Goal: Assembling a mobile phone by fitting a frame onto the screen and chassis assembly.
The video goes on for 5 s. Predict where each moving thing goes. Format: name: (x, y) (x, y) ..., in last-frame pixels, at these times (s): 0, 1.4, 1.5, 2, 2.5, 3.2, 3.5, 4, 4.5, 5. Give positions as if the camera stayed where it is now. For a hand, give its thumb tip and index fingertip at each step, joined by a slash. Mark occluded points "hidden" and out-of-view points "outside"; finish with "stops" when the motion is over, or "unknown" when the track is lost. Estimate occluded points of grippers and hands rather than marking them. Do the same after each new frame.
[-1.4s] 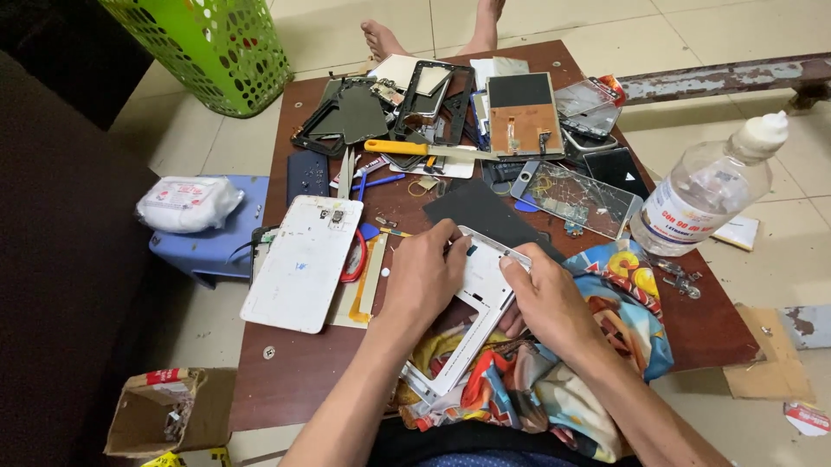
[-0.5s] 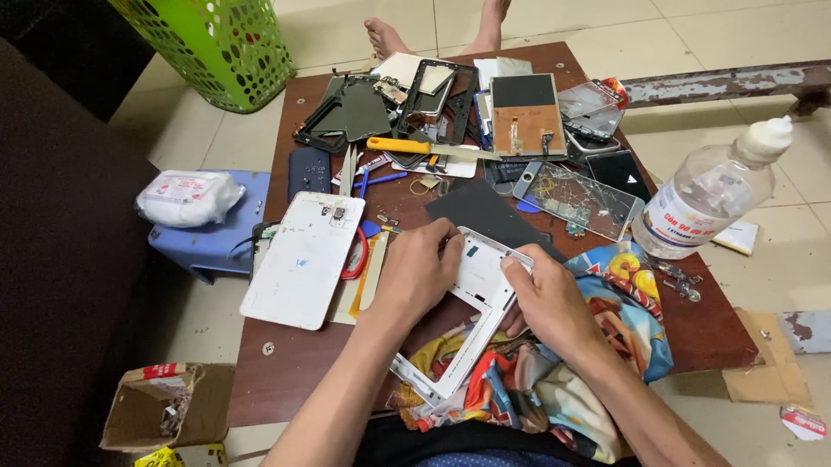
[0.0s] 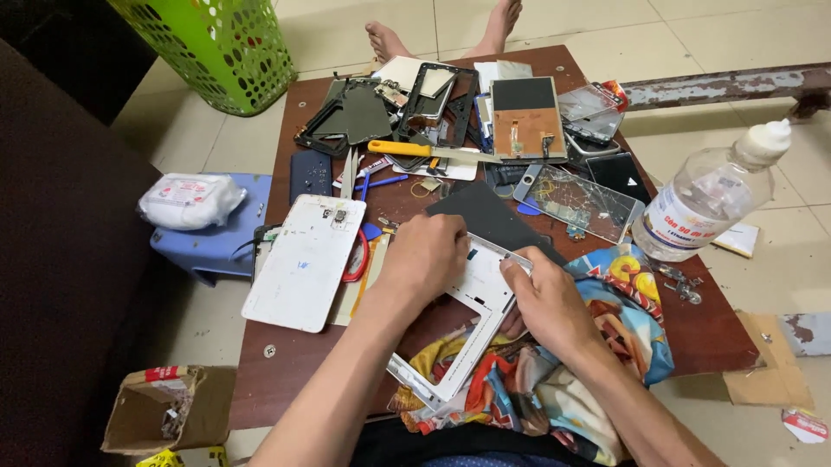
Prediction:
left hand: (457, 238)/(457, 244) (456, 233)/(448, 235) (460, 229)/(454, 236) (482, 244)/(476, 248) (475, 242)/(466, 243) (472, 241)/(465, 245) (484, 245)/(478, 251) (481, 247)/(471, 248) (464, 239)/(459, 244) (471, 240)/(466, 243)

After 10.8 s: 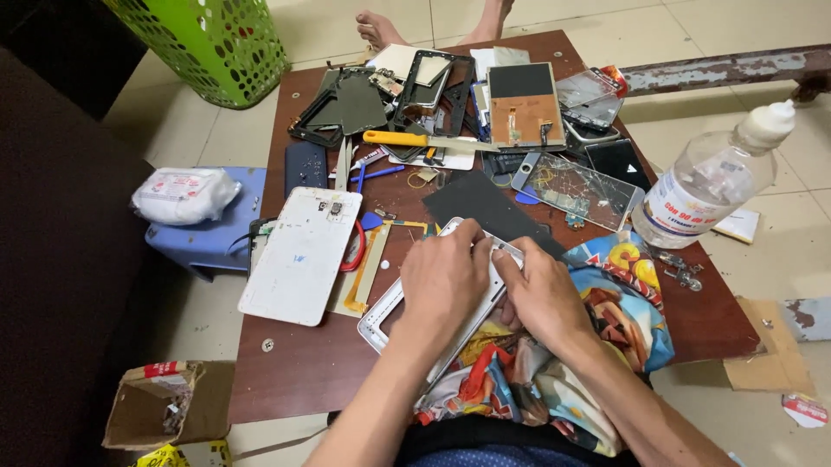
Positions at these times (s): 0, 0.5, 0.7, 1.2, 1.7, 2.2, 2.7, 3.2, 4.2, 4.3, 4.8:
left hand: (482, 244)/(475, 247) (472, 237)/(465, 238) (472, 239)/(463, 239) (466, 236)/(457, 236) (465, 235)/(458, 235) (468, 244)/(464, 245) (485, 253)/(477, 256) (476, 248)/(471, 250) (486, 255)/(480, 257) stops

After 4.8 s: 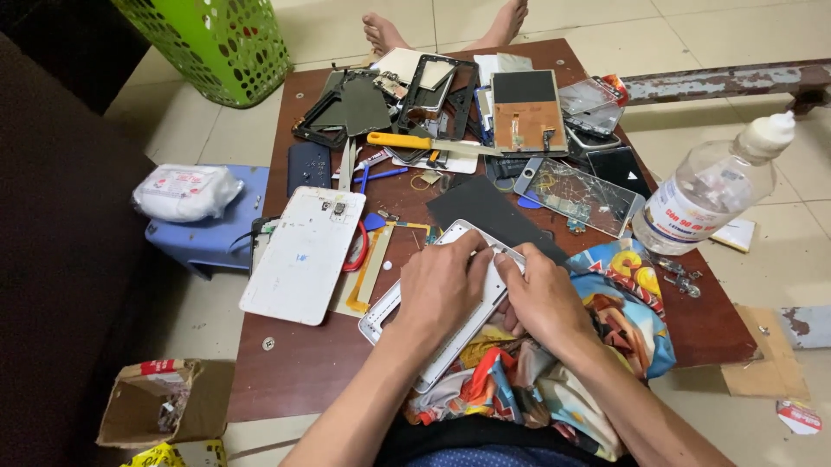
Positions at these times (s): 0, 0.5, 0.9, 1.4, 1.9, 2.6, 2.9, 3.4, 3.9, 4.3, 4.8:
left hand: (484, 256)/(479, 257) (483, 250)/(481, 249) (491, 249)/(487, 251) (502, 255)/(498, 258) (497, 250)/(489, 252) (503, 259)/(500, 259) (510, 255)/(504, 260) (488, 241)/(481, 243) (500, 257)/(494, 256) stops
right hand: (504, 263)/(505, 271) (503, 268)/(501, 271) (503, 270)/(504, 275) (500, 277)/(501, 287) (502, 278)/(502, 289) (508, 278)/(506, 286) (506, 275)/(498, 285) stops

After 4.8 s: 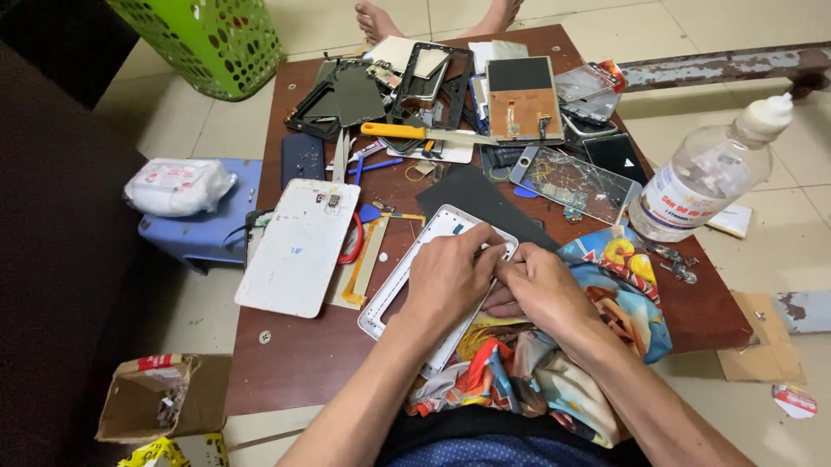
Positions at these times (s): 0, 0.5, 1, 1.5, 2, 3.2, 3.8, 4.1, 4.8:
left hand: (495, 251)/(494, 248) (495, 250)/(493, 252) (491, 251)/(492, 247) (494, 253)/(492, 251) (488, 249)/(489, 244) (493, 254)/(491, 254) (495, 252)/(493, 249) (492, 246)/(488, 244) (483, 240)/(478, 231)
right hand: (495, 265)/(497, 275) (496, 265)/(500, 277) (495, 267)/(497, 278) (497, 267)/(501, 278) (493, 266)/(497, 275) (496, 268)/(498, 278) (513, 253)/(494, 265) (540, 267)/(530, 239) (521, 250)/(508, 248)

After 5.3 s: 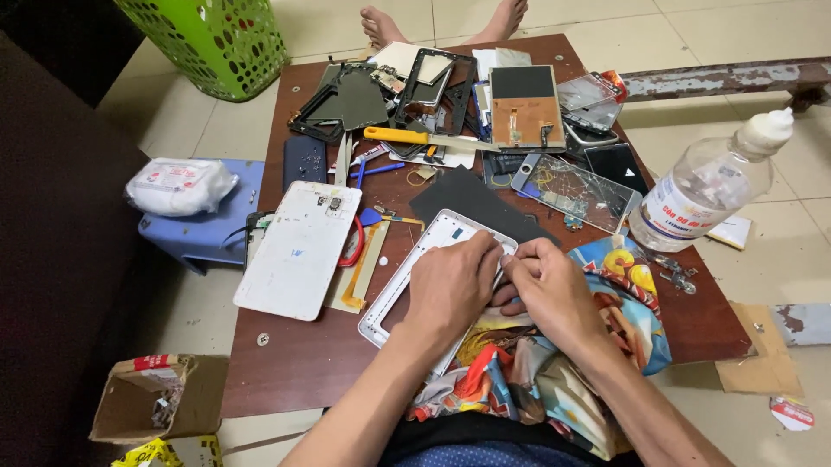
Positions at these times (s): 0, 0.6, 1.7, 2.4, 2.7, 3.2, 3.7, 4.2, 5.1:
white plastic device frame: (438, 293) (441, 299) (442, 302) (445, 301) (462, 286) (506, 285) (508, 300) stops
left hand: (495, 254)/(490, 256) (497, 254)/(494, 260) (499, 251)/(495, 256) (494, 250)/(495, 251) (489, 227)/(490, 225) (466, 225)/(460, 224) (467, 231)/(463, 234) (473, 229)/(470, 233) (467, 227)/(463, 235)
right hand: (506, 262)/(508, 264) (508, 262)/(510, 261) (505, 276)/(505, 249) (503, 270)/(507, 243) (513, 242)/(517, 216) (505, 227)/(496, 236) (495, 247)/(497, 261) stops

